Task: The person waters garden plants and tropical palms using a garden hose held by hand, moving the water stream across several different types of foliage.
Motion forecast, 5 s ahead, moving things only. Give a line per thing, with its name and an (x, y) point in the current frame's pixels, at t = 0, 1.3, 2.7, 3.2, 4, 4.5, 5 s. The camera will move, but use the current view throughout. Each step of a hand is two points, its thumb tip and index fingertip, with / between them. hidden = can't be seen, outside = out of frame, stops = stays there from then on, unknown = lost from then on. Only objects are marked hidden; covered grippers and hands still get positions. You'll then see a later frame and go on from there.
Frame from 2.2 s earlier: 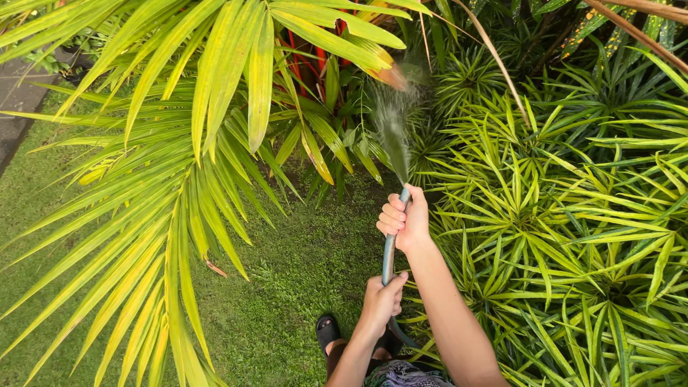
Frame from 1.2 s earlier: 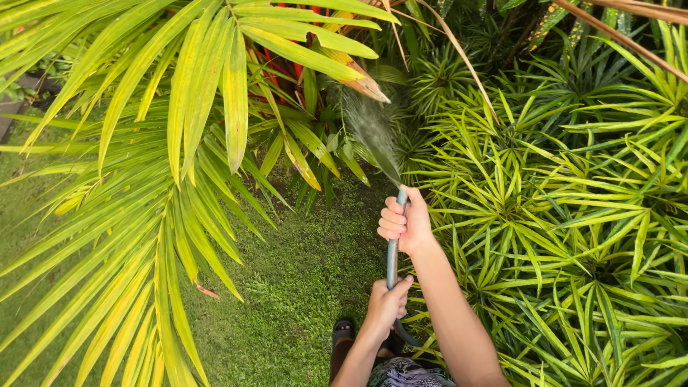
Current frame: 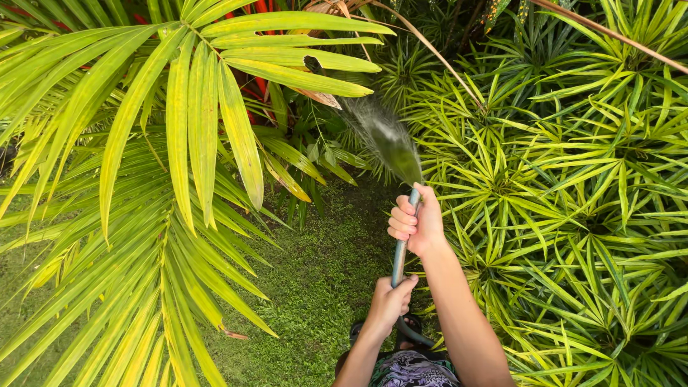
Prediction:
grey-blue garden hose: (399, 260) (419, 260) (430, 259) (422, 258) (417, 261) (409, 260) (406, 259)
left hand: (414, 277)/(413, 287) (431, 278)/(417, 291) (442, 278)/(430, 287) (434, 276)/(419, 288) (431, 279)/(413, 292) (423, 279)/(408, 291) (418, 278)/(405, 290)
right hand: (416, 183)/(417, 212) (457, 187)/(445, 219) (470, 186)/(459, 219) (461, 186)/(452, 217) (463, 190)/(451, 222) (451, 191)/(439, 221) (451, 192)/(437, 221)

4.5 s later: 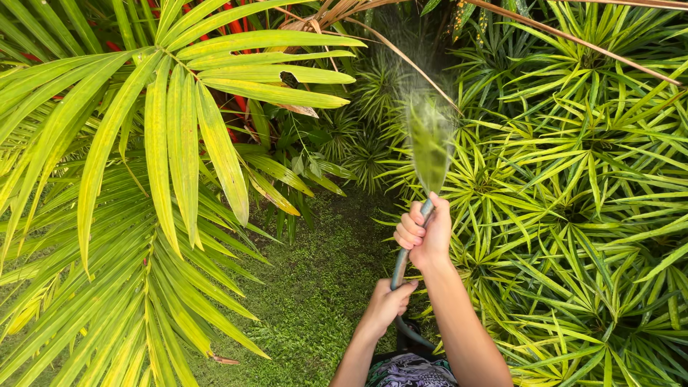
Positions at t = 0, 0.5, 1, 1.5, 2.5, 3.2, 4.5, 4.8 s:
grey-blue garden hose: (400, 264) (397, 264) (393, 266) (390, 269) (404, 266) (412, 265) (439, 265) (434, 270)
left hand: (416, 283)/(402, 296) (411, 281)/(399, 296) (408, 283)/(400, 296) (406, 286)/(394, 301) (418, 285)/(405, 298) (427, 284)/(412, 298) (451, 280)/(439, 295) (449, 284)/(441, 300)
right hand: (434, 193)/(425, 224) (435, 194)/(423, 224) (427, 195)/(418, 223) (402, 194)/(403, 223) (432, 193)/(425, 223) (439, 192)/(433, 222) (457, 189)/(456, 219) (443, 195)/(447, 224)

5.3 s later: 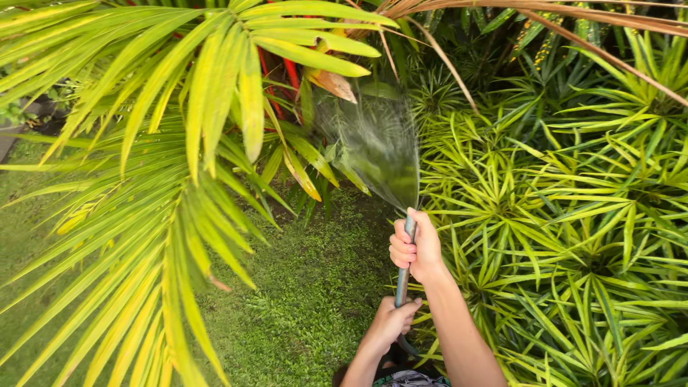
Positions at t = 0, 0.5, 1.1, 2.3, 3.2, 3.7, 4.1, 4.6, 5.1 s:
grey-blue garden hose: (402, 284) (353, 311) (328, 338) (297, 379) (317, 380) outside outside outside outside
left hand: (420, 300)/(406, 313) (376, 323)/(364, 337) (351, 351)/(338, 368) outside outside outside outside outside outside
right hand: (412, 208)/(413, 240) (360, 233)/(359, 266) (331, 256)/(333, 289) (289, 300)/(295, 328) (347, 305)/(341, 334) (374, 317)/(366, 351) (388, 335)/(372, 369) (430, 360)/outside (475, 346)/(451, 380)

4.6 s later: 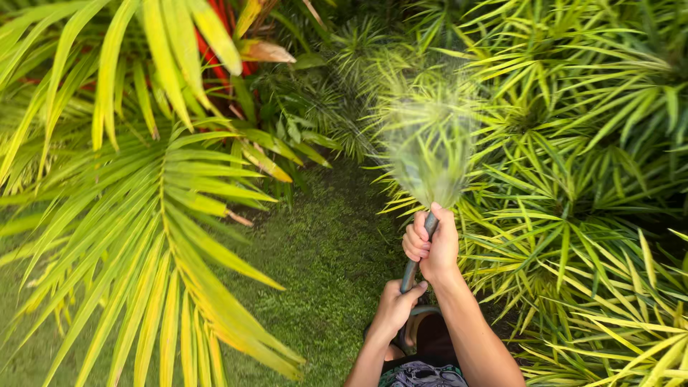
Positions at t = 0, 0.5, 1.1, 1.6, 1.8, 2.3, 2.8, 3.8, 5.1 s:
grey-blue garden hose: (410, 273) (434, 252) (455, 229) (474, 213) (481, 210) (495, 210) (486, 217) (425, 239) (399, 269)
left hand: (424, 283)/(412, 301) (445, 266)/(432, 281) (461, 243)/(452, 253) (478, 226)/(468, 237) (485, 223)/(476, 234) (497, 225)/(490, 234) (491, 233)/(480, 240) (441, 256)/(427, 268) (411, 286)/(395, 299)
right hand: (437, 203)/(431, 237) (466, 181)/(459, 215) (488, 176)/(472, 206) (513, 163)/(494, 191) (523, 158)/(503, 186) (547, 156)/(523, 185) (540, 159)/(516, 190) (468, 150)/(454, 187) (435, 194)/(427, 227)

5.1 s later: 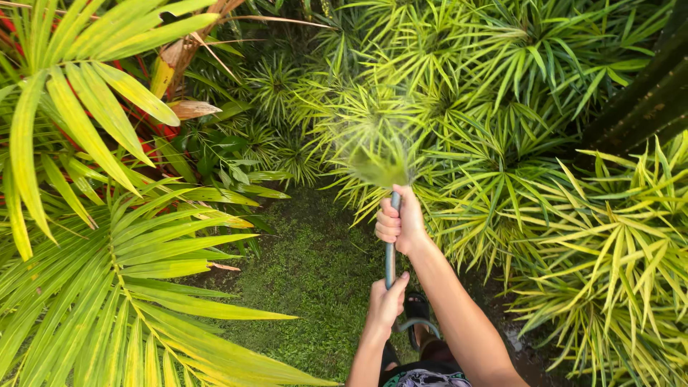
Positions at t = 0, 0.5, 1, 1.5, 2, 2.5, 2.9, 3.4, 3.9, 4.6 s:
grey-blue garden hose: (390, 262) (419, 272) (419, 283) (442, 278) (460, 299) (492, 329) (518, 358) (465, 386) outside outside
left hand: (406, 274)/(397, 292) (434, 282)/(418, 300) (433, 295)/(418, 310) (453, 287)/(434, 303) (471, 308)/(457, 324) (498, 333)/(484, 352) (520, 355)/(504, 375) outside outside outside
right hand: (396, 184)/(401, 214) (466, 199)/(452, 235) (449, 209)/(443, 245) (511, 219)/(486, 252) (506, 225)/(495, 261) (544, 257)/(534, 294) (598, 298)/(573, 335) (482, 304)/(488, 338) (465, 330)/(471, 364) (459, 339)/(470, 372)

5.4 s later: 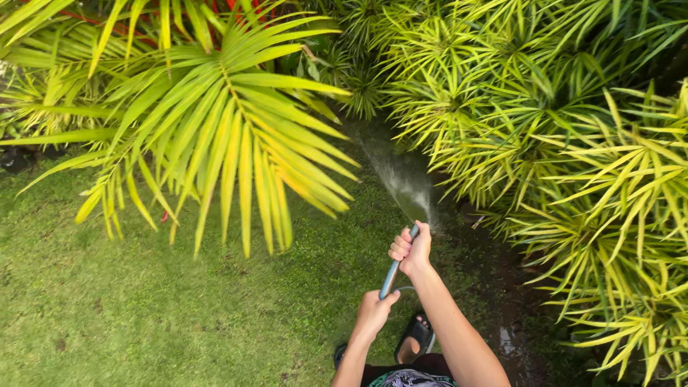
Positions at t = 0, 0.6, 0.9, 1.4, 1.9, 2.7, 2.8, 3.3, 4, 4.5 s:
grey-blue garden hose: (390, 277) (332, 324) (323, 339) (316, 353) (332, 347) (334, 345) (337, 346) (338, 348) (328, 351) (323, 357)
left hand: (397, 292)/(389, 308) (344, 339)/(337, 358) (334, 354)/(327, 372) (330, 373)/outside (340, 365)/(325, 382) (342, 366)/(327, 378) (343, 366)/(328, 377) (343, 368)/(326, 379) (331, 371)/(316, 381) (329, 380)/outside
right hand: (417, 221)/(413, 241) (339, 258)/(343, 281) (347, 272)/(343, 296) (330, 278)/(331, 306) (376, 283)/(365, 309) (367, 283)/(361, 306) (380, 288)/(372, 311) (384, 296)/(375, 318) (378, 303)/(367, 322) (353, 297)/(352, 317)

